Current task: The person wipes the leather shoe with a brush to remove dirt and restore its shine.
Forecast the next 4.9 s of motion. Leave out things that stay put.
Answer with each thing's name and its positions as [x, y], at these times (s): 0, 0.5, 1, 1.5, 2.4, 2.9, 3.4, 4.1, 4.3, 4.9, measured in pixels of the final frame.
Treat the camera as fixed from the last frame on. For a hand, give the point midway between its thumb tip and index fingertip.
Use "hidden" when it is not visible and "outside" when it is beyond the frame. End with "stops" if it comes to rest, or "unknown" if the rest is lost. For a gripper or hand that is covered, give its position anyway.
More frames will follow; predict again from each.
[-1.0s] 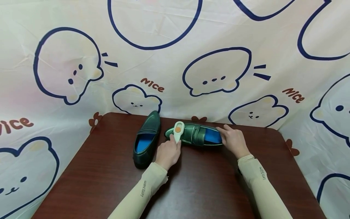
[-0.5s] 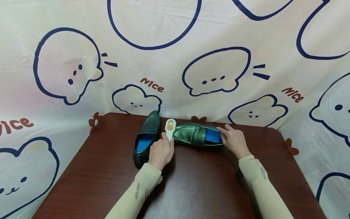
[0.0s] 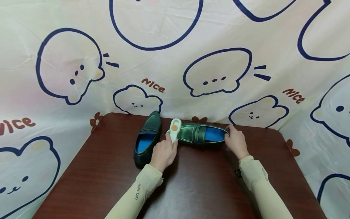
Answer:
pale green shoe brush with orange button: [174, 130] [178, 129] [183, 133] [187, 137] [186, 132] [202, 127] [212, 126] [185, 124] [191, 124] [205, 127]
dark green leather loafer with blue insole: [199, 134] [201, 133] [201, 134] [201, 135] [201, 126] [197, 124] stops
left hand: [170, 138] [173, 139] [177, 143] [181, 149] [181, 143] [196, 141] [206, 140] [182, 136] [187, 136] [198, 140]
right hand: [222, 131] [225, 128] [226, 133] [224, 137] [225, 127] [218, 122] stops

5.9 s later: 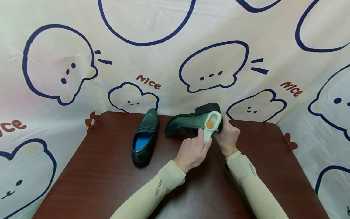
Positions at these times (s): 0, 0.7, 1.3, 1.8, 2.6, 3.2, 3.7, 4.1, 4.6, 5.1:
pale green shoe brush with orange button: [211, 125] [183, 124] [209, 121] [203, 124] [204, 122] [187, 123] [204, 122] [195, 123] [191, 123] [186, 126]
left hand: [203, 139] [180, 137] [203, 135] [197, 137] [197, 137] [183, 136] [196, 136] [190, 136] [186, 136] [182, 138]

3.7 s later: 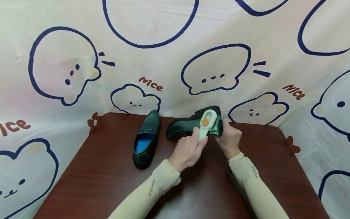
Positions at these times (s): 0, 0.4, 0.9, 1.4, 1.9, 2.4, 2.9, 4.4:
pale green shoe brush with orange button: [206, 123] [197, 125] [193, 125] [188, 128] [172, 126] [188, 125] [174, 126] [179, 126]
left hand: [198, 138] [192, 138] [188, 138] [184, 139] [170, 137] [183, 136] [172, 137] [176, 137]
right hand: [217, 125] [219, 124] [220, 123] [222, 124] [223, 124] stops

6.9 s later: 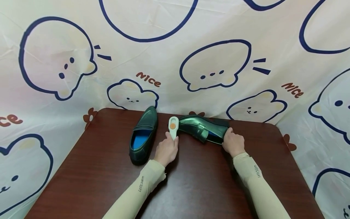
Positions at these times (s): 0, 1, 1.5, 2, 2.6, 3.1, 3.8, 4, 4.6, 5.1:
pale green shoe brush with orange button: [173, 127] [172, 128] [185, 123] [179, 125] [174, 126] [171, 127] [176, 126] [170, 127] [179, 128] [170, 130]
left hand: [170, 136] [168, 136] [180, 133] [174, 135] [170, 137] [168, 138] [172, 135] [167, 136] [175, 138] [167, 139]

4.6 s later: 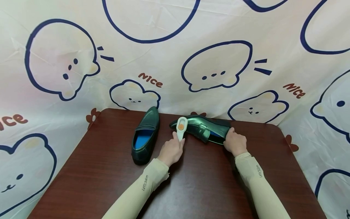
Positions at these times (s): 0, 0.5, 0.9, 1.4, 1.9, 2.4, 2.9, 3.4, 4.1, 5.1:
pale green shoe brush with orange button: [181, 128] [171, 130] [173, 131] [155, 121] [126, 125] [119, 126] [113, 128] [111, 129] [116, 131] [118, 134]
dark green leather loafer with blue insole: [201, 129] [202, 129] [202, 128] [202, 126] [205, 134] [200, 137] [180, 136] [170, 136] [164, 137] [163, 137]
left hand: [176, 138] [168, 139] [169, 142] [150, 135] [121, 136] [114, 138] [108, 139] [106, 140] [111, 140] [113, 144]
right hand: [226, 136] [226, 136] [225, 133] [223, 129] [219, 135] [210, 138] [188, 138] [173, 138] [163, 142] [163, 142]

